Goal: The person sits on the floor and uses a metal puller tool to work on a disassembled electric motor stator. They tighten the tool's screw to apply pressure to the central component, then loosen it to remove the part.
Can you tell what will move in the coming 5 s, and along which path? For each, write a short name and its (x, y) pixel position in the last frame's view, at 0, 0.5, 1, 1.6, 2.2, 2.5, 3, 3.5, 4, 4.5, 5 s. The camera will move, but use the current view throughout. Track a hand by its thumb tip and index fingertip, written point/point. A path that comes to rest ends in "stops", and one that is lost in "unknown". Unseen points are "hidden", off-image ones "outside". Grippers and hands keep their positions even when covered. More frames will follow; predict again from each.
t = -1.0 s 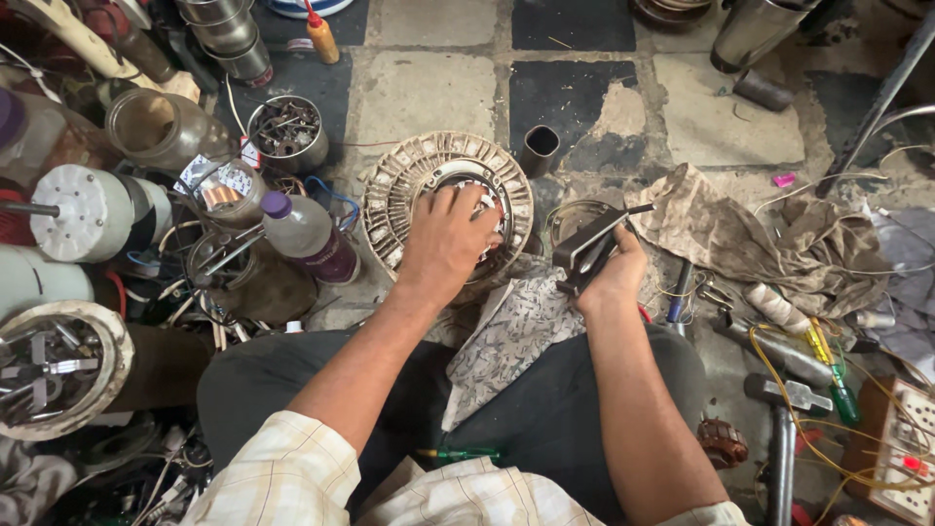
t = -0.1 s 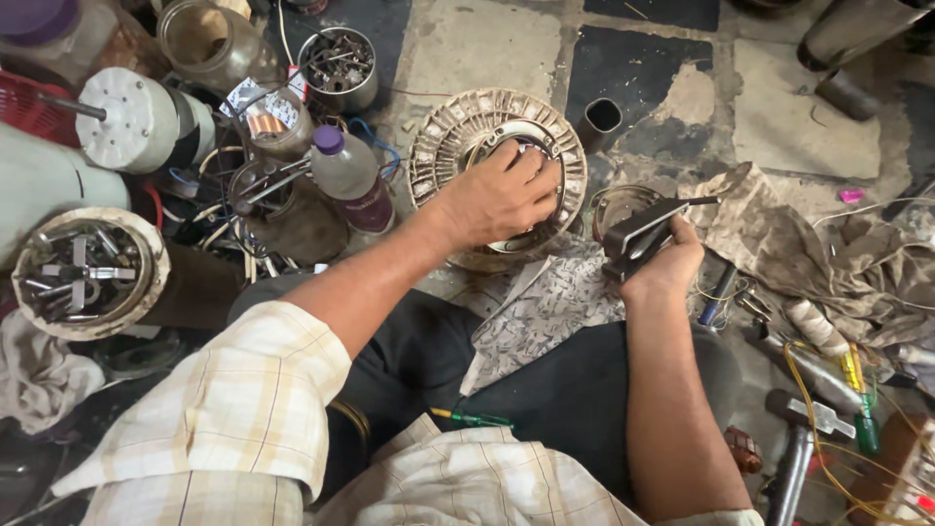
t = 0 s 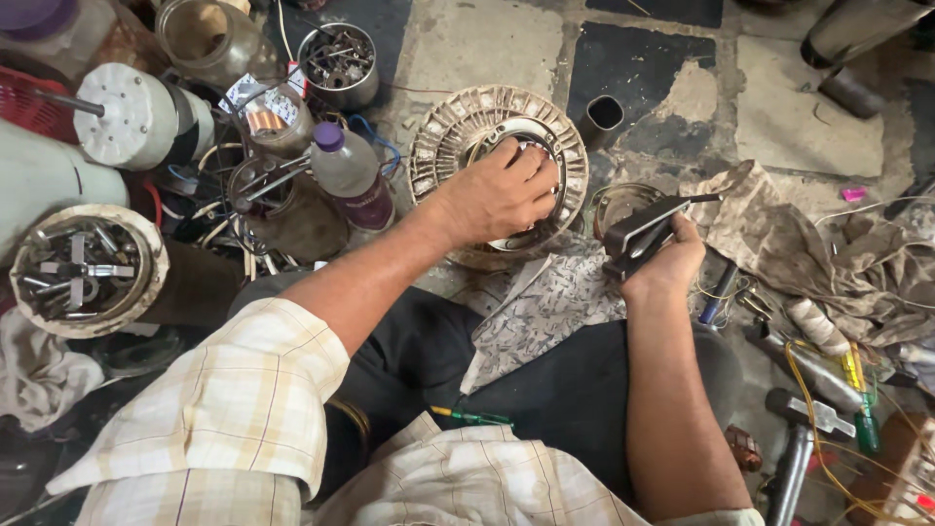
black metal puller tool: (644, 234) (646, 234) (643, 236) (651, 217) (622, 227) (620, 231) (618, 228) (620, 228) (617, 223) (616, 226) (618, 231)
round motor stator with windings: (517, 178) (522, 177) (518, 183) (539, 164) stops
left hand: (538, 206)/(535, 193) (542, 197)/(543, 192) (531, 215)/(534, 201) (182, 352)/(178, 339) (239, 494)/(228, 486) (236, 494)/(232, 477) (266, 514)/(249, 494) (254, 512)/(243, 499) (248, 502)/(235, 501) (269, 514)/(258, 510) (293, 480)/(263, 439)
right hand: (679, 214)/(660, 203) (680, 215)/(661, 205) (678, 216)/(662, 206) (681, 200)/(650, 186) (632, 210)/(611, 205) (629, 209)/(609, 204) (620, 203)/(601, 201) (619, 199)/(600, 196) (619, 196)/(601, 193) (623, 194)/(605, 192) (633, 199)/(613, 194)

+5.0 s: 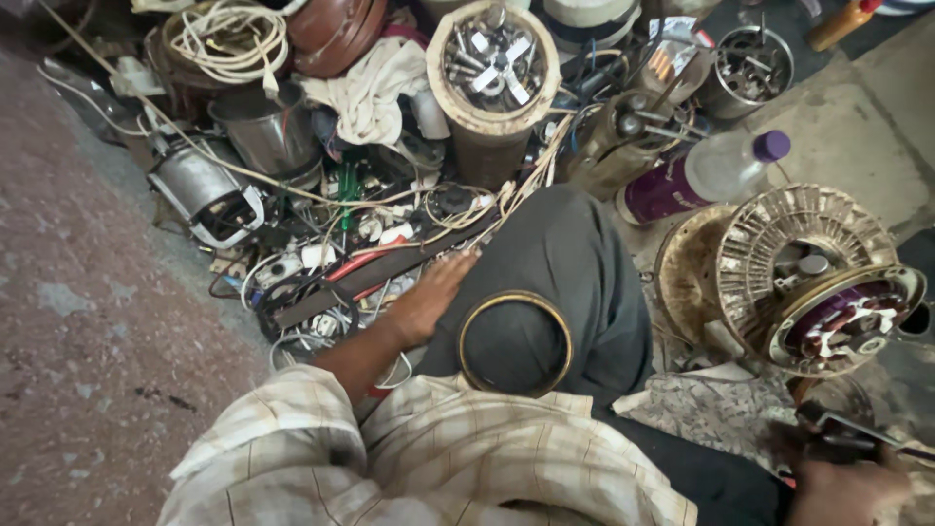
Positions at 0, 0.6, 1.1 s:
left hand: (458, 309)/(475, 265) (414, 308)/(418, 301) (421, 297)/(428, 290)

